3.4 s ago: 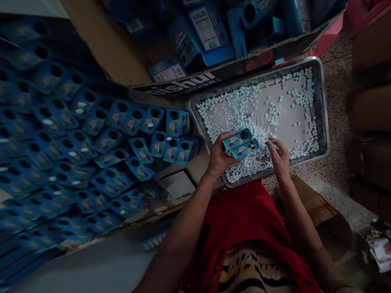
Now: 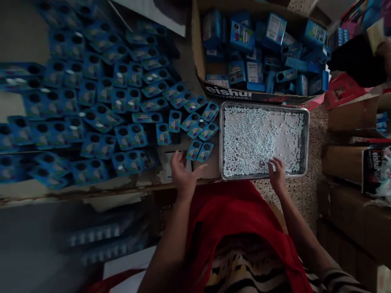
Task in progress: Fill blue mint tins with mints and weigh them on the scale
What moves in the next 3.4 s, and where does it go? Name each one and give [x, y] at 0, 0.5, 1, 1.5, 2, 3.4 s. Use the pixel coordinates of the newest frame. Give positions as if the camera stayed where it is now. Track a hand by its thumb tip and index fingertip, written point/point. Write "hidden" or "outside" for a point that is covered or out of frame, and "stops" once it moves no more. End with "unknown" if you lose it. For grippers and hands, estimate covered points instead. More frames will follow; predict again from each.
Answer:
blue mint tin: [256, 86] [256, 86] [256, 86] [242, 80] [254, 132] [226, 145]
blue mint tin: hidden hidden [289, 94] [282, 113] [273, 139] [232, 152]
left hand: [205, 163]/[178, 152] [199, 162]/[194, 164] [248, 95]/[259, 87] [232, 88]/[230, 81] [245, 130]/[244, 121] [238, 159]/[225, 142]
right hand: [269, 162]/[268, 161] [277, 149]/[276, 148] [288, 88]/[287, 75] [288, 112]/[291, 112] [274, 136]/[274, 141] [275, 152]/[284, 150]

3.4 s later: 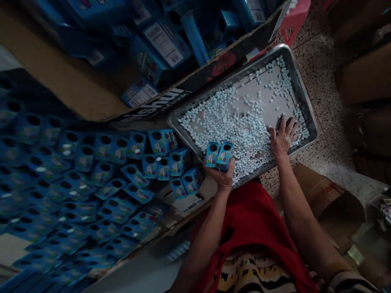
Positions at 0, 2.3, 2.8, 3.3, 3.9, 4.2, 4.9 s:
blue mint tin: [212, 155] [212, 135] [214, 133] [183, 124] [226, 114] [206, 127] [219, 129]
blue mint tin: [225, 155] [228, 139] [229, 137] [201, 121] [242, 123] [225, 132] [236, 138]
left hand: [235, 158]/[210, 150] [232, 147]/[209, 131] [233, 145]/[210, 130] [211, 128]/[181, 120] [237, 127]/[231, 116] [232, 144]/[211, 123] [237, 149]/[219, 124]
right hand: [273, 126]/[284, 117] [254, 111]/[249, 126] [253, 112]/[238, 129] [252, 101]/[252, 94] [254, 115]/[246, 115] [268, 110]/[264, 117] [282, 106]/[264, 127]

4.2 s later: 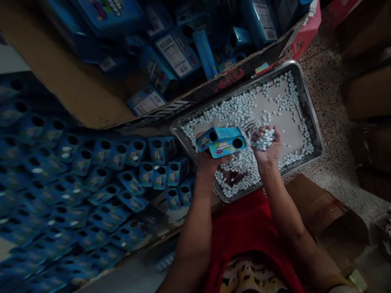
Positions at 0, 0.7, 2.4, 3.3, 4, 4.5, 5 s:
blue mint tin: [209, 138] [222, 141] [192, 150] [215, 147] [211, 142] [197, 156] [206, 154]
blue mint tin: [228, 144] [238, 150] [207, 158] [223, 158] [220, 155] [214, 163] [216, 163]
left hand: [234, 157]/[214, 133] [239, 162]/[222, 135] [220, 165]/[191, 145] [227, 159]/[205, 144] [223, 155]/[200, 140] [225, 169]/[197, 148] [222, 167]/[202, 148]
right hand: [273, 125]/[269, 131] [290, 130]/[268, 146] [231, 157]/[228, 149] [258, 142]/[234, 127] [232, 153]/[236, 130] [219, 135]/[222, 108] [241, 145]/[248, 151]

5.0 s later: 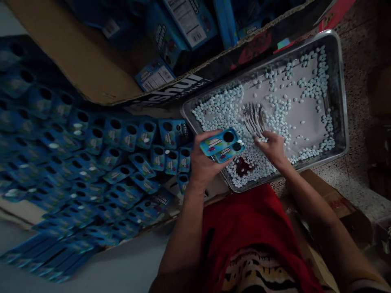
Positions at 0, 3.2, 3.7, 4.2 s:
blue mint tin: [219, 142] [242, 108] [240, 118] [245, 137]
blue mint tin: [229, 152] [248, 120] [252, 134] [252, 148]
left hand: [235, 156]/[215, 135] [249, 110]/[242, 101] [263, 140]/[232, 112] [254, 151]/[245, 129]
right hand: [255, 134]/[261, 141] [265, 109]/[251, 99] [283, 103]/[275, 108] [310, 101]/[287, 117]

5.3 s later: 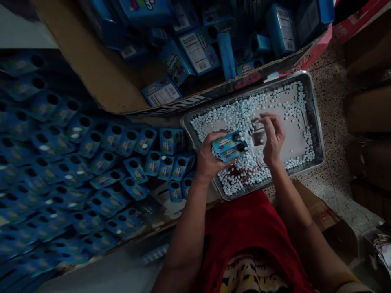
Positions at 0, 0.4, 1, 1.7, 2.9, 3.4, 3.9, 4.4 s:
blue mint tin: [227, 142] [219, 153] [222, 154] [223, 154] [214, 152] [225, 156] [231, 161] [239, 162]
blue mint tin: [233, 152] [229, 161] [229, 163] [230, 163] [224, 162] [232, 165] [235, 169] [246, 172]
left hand: [239, 156]/[228, 136] [235, 163]/[218, 145] [232, 165]/[219, 148] [234, 165]/[219, 150] [233, 166]/[212, 145] [231, 169]/[222, 152] [230, 170]/[226, 153] [252, 178]/[240, 154]
right hand: [261, 120]/[254, 124] [228, 124]/[229, 115] [257, 130]/[250, 146] [258, 139]/[244, 156] [239, 149]/[240, 147] [263, 128]/[258, 139] [258, 132]/[259, 134] [263, 159]/[256, 149]

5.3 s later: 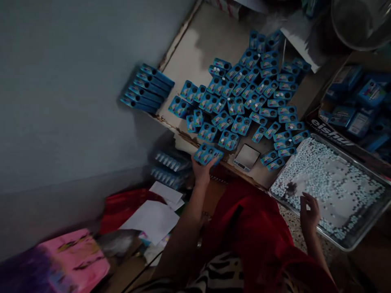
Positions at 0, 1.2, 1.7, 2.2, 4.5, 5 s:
blue mint tin: [214, 157] [209, 147] stops
metal tray of mints: [330, 189] [330, 189] [330, 189] [330, 189] [318, 177] [315, 174]
right hand: [302, 198]/[302, 195] [236, 177]/[233, 172] [231, 170]/[232, 163] [239, 176]/[244, 170] [355, 260]/[361, 257] [343, 240]/[349, 239]

